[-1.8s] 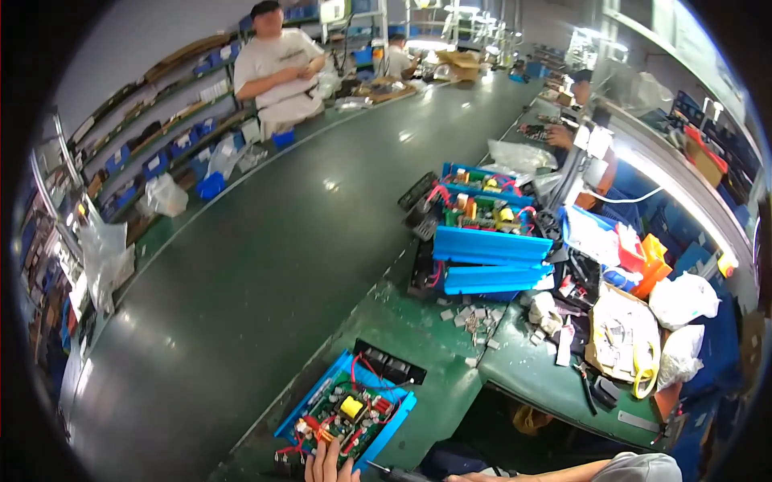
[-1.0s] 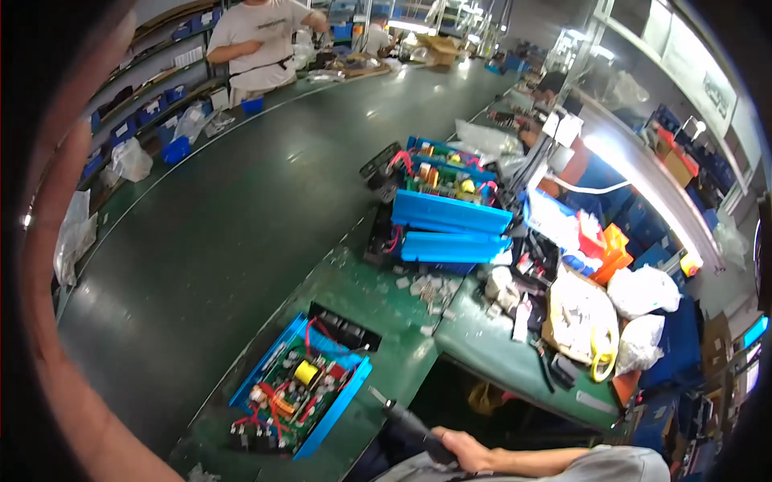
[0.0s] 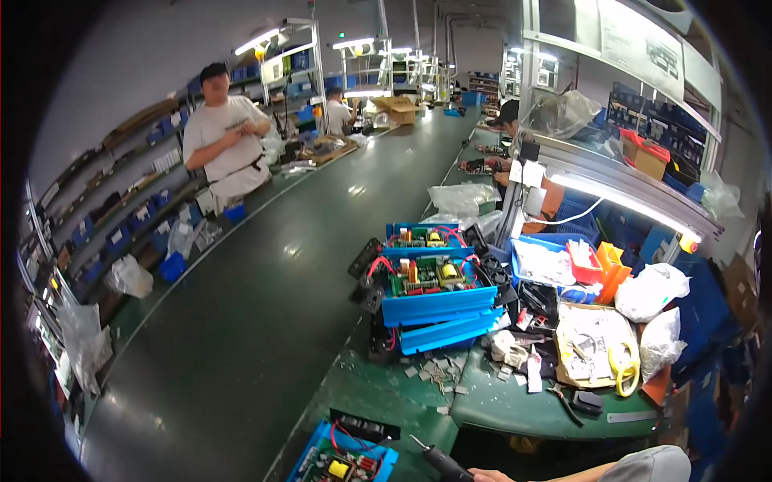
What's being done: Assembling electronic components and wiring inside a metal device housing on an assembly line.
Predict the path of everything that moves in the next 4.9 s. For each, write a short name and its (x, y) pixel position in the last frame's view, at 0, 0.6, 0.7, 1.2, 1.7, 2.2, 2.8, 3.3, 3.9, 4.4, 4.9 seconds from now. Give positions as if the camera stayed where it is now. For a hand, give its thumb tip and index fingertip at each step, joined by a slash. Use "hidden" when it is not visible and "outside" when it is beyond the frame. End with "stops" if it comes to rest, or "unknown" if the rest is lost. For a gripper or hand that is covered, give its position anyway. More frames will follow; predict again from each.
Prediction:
black electric screwdriver: (446, 465) (497, 331) (473, 361) (460, 446) (470, 438) (463, 453) (465, 440) (447, 457) stops
right hand: (473, 476)/(459, 480) (498, 356)/(468, 354) (476, 394)/(454, 388) (466, 470)/(463, 463) (472, 464)/(471, 459) (464, 476)/(467, 470) (469, 470)/(469, 465) (448, 478)/(453, 476) stops

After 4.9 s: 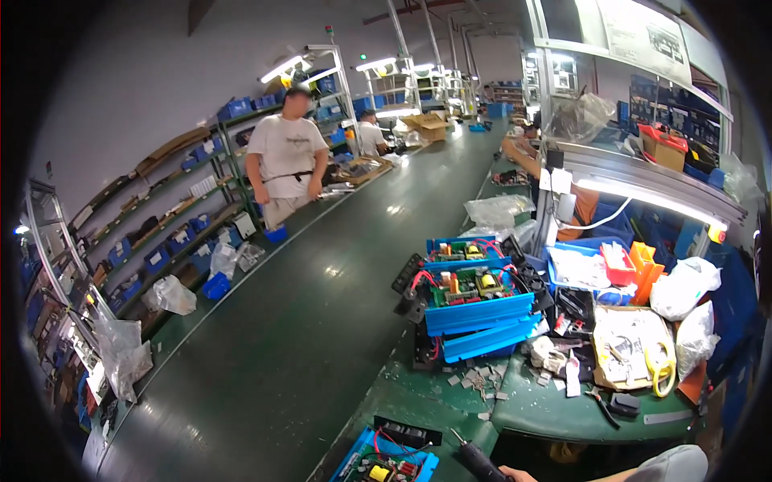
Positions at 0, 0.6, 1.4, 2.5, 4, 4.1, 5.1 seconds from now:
blue inverter housing with circuit board: (384, 464) (376, 473) (372, 480) (376, 476) outside stops
black electric screwdriver: (480, 463) outside outside outside (481, 477) (484, 477) (489, 480)
right hand: outside outside outside outside (503, 476)/outside (506, 476)/outside outside

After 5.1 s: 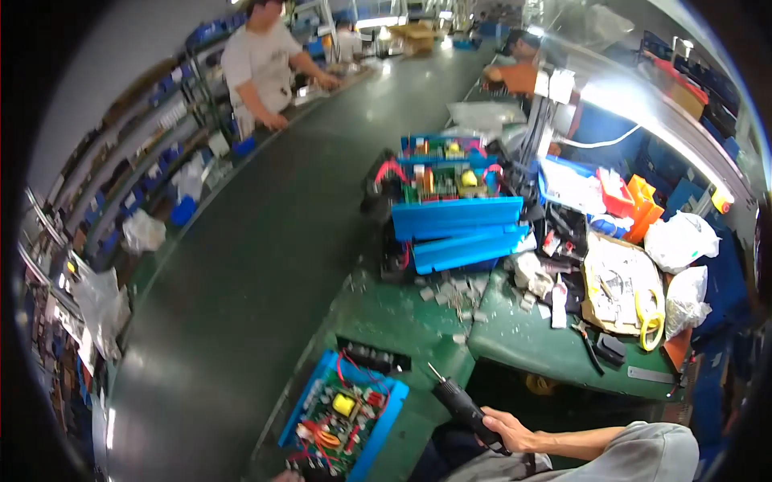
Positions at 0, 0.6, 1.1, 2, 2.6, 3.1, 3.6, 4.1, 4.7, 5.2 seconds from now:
blue inverter housing with circuit board: (341, 413) (344, 402) (339, 406) (344, 397) (340, 399) (293, 370) (187, 371) stops
black electric screwdriver: (468, 413) (434, 463) (422, 462) (458, 455) (459, 452) (483, 384) (406, 311) stops
blue inverter housing with circuit board: (454, 201) (454, 201) (454, 201) (454, 201) (454, 201) (454, 201) (452, 191) (442, 203) (329, 424) (351, 397)
left hand: (286, 478)/(282, 470) (349, 430)/(347, 424) (348, 426)/(348, 420) (362, 432)/(364, 424) (378, 442)/(374, 428) (329, 404)/(312, 398) outside outside outside/(284, 475) (292, 462)/(277, 448)
right hand: (481, 422)/(474, 429) (466, 461)/(452, 456) (457, 457)/(444, 458) (470, 431)/(453, 472) (475, 435)/(465, 469) (494, 399)/(486, 393) (484, 220)/(477, 190) (479, 230)/(474, 200) (397, 432)/(382, 433) (396, 382)/(383, 380)

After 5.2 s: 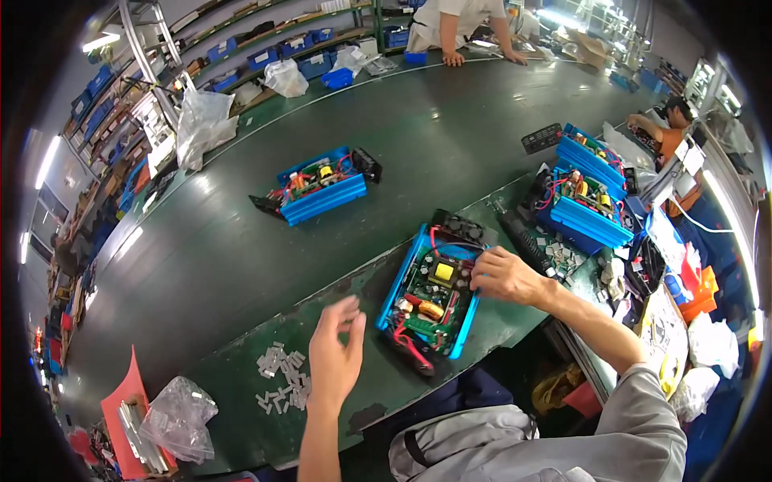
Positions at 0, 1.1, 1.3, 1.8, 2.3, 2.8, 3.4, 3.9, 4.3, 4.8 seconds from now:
blue inverter housing with circuit board: (434, 293) (438, 306) (429, 308) (429, 309) (434, 309) (440, 297) (423, 298) stops
metal tweezers: (323, 384) (323, 384) (323, 384) (323, 384) (323, 384) (338, 376) (280, 417) (286, 413) (359, 366) (395, 352)
small grey insulating piece: hidden hidden hidden hidden hidden hidden hidden (295, 361) (413, 354) (440, 347)
left hand: (358, 319)/(349, 301) (442, 350)/(418, 348) (441, 351)/(417, 353) (444, 351)/(423, 351) (360, 379)/(351, 374) (324, 397)/(319, 392) (283, 409)/(288, 403) (289, 405)/(288, 398) (363, 368)/(355, 357) (405, 353)/(397, 346)
right hand: (479, 298)/(474, 289) (495, 296)/(504, 268) (480, 291)/(492, 251) (506, 283)/(510, 263) (503, 315)/(507, 294) (486, 315)/(480, 302) (305, 372)/(296, 367) (317, 373)/(306, 364) (421, 352)/(414, 349) (453, 347)/(447, 344)

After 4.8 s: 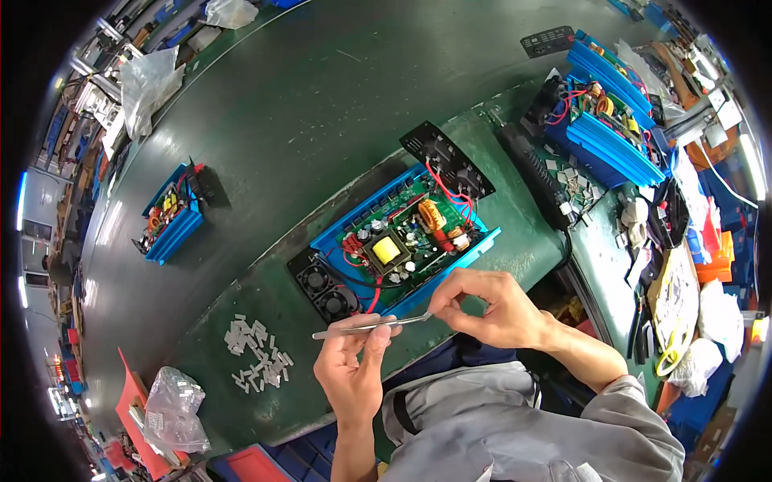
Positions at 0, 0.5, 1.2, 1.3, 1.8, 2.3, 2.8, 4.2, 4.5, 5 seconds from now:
black electric screwdriver: (534, 175) (534, 175) (533, 177) (534, 188) (510, 330) (469, 352) (470, 347) (476, 353) (476, 355) (465, 355)
metal tweezers: (368, 328) (374, 319) (360, 309) (363, 307) (358, 302) (346, 295) (351, 295) (390, 324) (377, 318) (377, 338)
small grey insulating piece: (427, 316) (441, 305) hidden hidden hidden hidden hidden hidden hidden hidden
left hand: (380, 328)/(370, 317) (386, 319)/(373, 309) (379, 305)/(370, 299) (384, 301)/(377, 297) (378, 290)/(372, 286) (368, 286)/(359, 280) (372, 286)/(363, 282) (407, 305)/(404, 294) (399, 306)/(389, 294) (393, 322)/(380, 313)
right hand: (443, 314)/(435, 312) (453, 304)/(449, 299) (533, 216)/(551, 184) (535, 233)/(554, 195) (500, 374)/(505, 355) (486, 367)/(468, 360) (490, 353)/(465, 366) (505, 366)/(477, 381) (487, 392)/(473, 381) (476, 391)/(465, 380)

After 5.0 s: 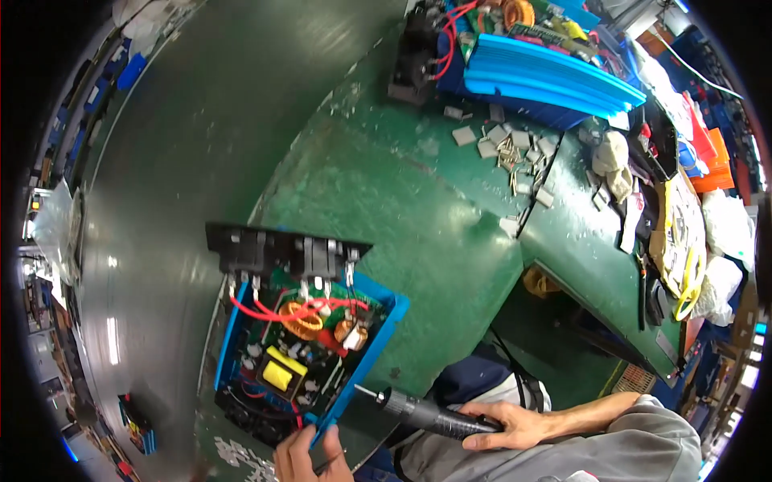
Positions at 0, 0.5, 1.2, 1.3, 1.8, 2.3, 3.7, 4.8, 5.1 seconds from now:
black electric screwdriver: (434, 417) (444, 409) (453, 406) (450, 405) (455, 407) (446, 407) (425, 153) stops
blue inverter housing with circuit board: (308, 349) (311, 342) (308, 339) (309, 339) (306, 336) (310, 338) (320, 333) (343, 308) (339, 316)
metal tweezers: (317, 458) (333, 457) (342, 415) hidden hidden hidden (334, 464) (252, 481) (241, 448)
left hand: (329, 433)/(310, 431) (331, 431)/(312, 431) (347, 410)/(334, 397) (347, 410)/(335, 396) (347, 408)/(335, 394) (352, 412)/(338, 392) (326, 437)/(316, 440) (245, 478)/(242, 472) (244, 447)/(233, 442)
right hand: (461, 447)/(450, 427) (468, 441)/(460, 422) (484, 431)/(470, 422) (486, 418)/(469, 420) (495, 402)/(469, 413) (486, 401)/(467, 417) (374, 408)/(342, 393) (452, 279)/(438, 246) (458, 319)/(457, 295)

